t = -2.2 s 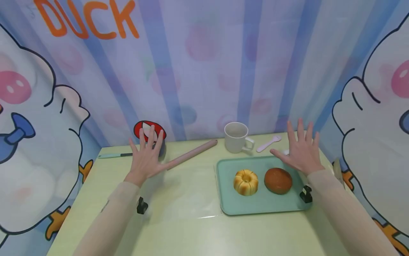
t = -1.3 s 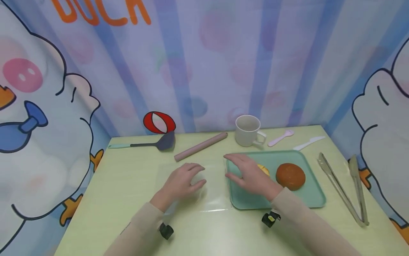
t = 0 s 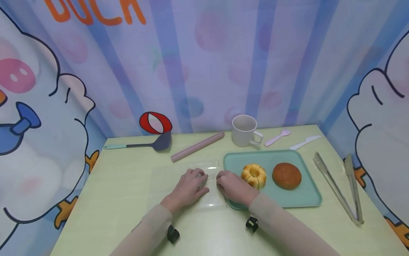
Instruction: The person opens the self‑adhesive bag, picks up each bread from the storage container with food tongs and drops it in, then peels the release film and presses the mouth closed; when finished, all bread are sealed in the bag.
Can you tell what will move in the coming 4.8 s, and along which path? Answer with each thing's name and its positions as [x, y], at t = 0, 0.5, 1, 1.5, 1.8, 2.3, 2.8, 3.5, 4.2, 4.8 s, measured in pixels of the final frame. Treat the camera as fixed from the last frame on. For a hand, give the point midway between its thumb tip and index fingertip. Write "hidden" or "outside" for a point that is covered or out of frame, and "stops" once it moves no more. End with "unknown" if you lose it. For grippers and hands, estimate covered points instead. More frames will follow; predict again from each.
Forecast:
left hand: [208, 179] [205, 175] [204, 172] [202, 167] [200, 166] stops
right hand: [216, 181] [216, 181] [216, 183] [212, 184] [213, 185] [212, 182] [225, 168] [288, 165] [331, 176] [335, 183]

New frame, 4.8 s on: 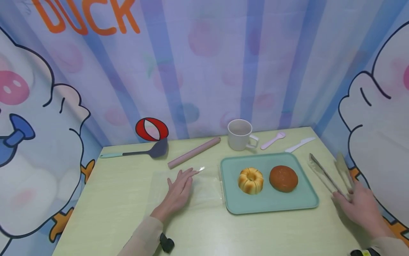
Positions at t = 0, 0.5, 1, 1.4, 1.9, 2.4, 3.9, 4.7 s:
round brown bun: [283, 178] [283, 178] [283, 178] [283, 178] [284, 178] [284, 172] [222, 177] [213, 182]
metal food tongs: [339, 184] [327, 176] [316, 187] [310, 188] [311, 188] [311, 182] [249, 177] [242, 178]
right hand: [331, 183] [323, 176] [312, 185] [308, 187] [309, 187] [310, 181] [251, 176] [241, 176]

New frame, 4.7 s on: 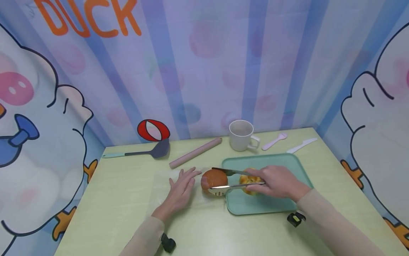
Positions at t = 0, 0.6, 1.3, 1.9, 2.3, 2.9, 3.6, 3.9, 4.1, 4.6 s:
round brown bun: [214, 182] [211, 185] [201, 186] [197, 187] [199, 188] [198, 188] [196, 187] [191, 188] stops
metal food tongs: [242, 179] [237, 181] [224, 183] [217, 183] [213, 184] [211, 185] [216, 181] [223, 179] [230, 178] [245, 177]
left hand: [198, 172] [200, 172] [202, 172] [202, 172] [204, 171] [206, 171] [202, 167] [198, 165] stops
right hand: [242, 176] [238, 177] [226, 179] [220, 180] [218, 182] [219, 187] [221, 179] [227, 177] [232, 176] [245, 174]

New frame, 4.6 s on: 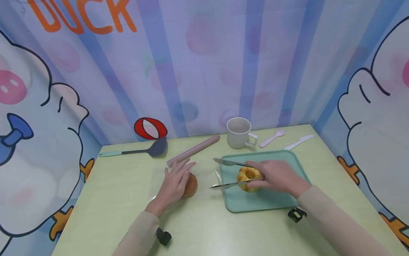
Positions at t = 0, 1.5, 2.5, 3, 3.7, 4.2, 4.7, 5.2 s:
yellow fluted ring bread: [249, 178] [249, 178] [242, 171] [226, 170] [213, 178] [210, 179] stops
metal food tongs: [242, 174] [278, 183] [272, 176] [255, 173] [242, 176] [238, 178] stops
right hand: [242, 172] [279, 180] [275, 175] [260, 172] [245, 174] [240, 175] stops

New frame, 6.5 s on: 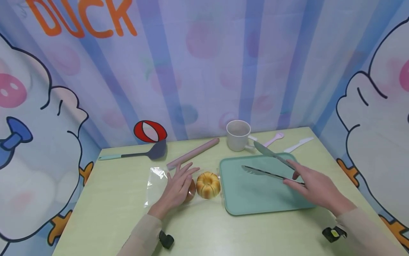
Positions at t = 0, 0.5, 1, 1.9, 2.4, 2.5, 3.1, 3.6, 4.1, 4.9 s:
metal food tongs: [277, 167] [301, 166] [323, 172] [324, 177] [321, 174] [330, 183] stops
right hand: [278, 167] [301, 168] [320, 170] [322, 177] [309, 167] [299, 164] [238, 179] [218, 188] [212, 195] [211, 194]

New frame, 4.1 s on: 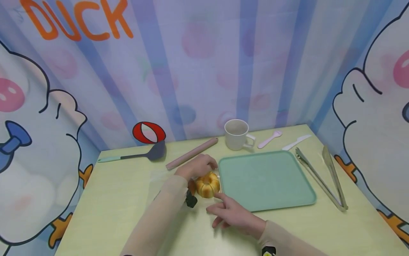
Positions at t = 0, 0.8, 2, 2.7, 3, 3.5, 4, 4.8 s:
clear self-adhesive plastic bag: [190, 187] [189, 187] [205, 188] [204, 177] [202, 176] [205, 172] [202, 171] [201, 170]
round brown bun: [191, 187] [189, 187] [204, 191] [203, 182] [201, 181] [206, 184] [201, 182] [200, 186]
yellow fluted ring bread: [208, 185] [206, 183] [210, 168] [202, 164] [201, 163] [207, 166] [205, 166] [203, 168]
left hand: [213, 165] [209, 162] [197, 153] [186, 152] [182, 151] [182, 151] [180, 148] [179, 148]
right hand: [211, 194] [211, 193] [226, 170] [226, 159] [226, 156] [225, 149] stops

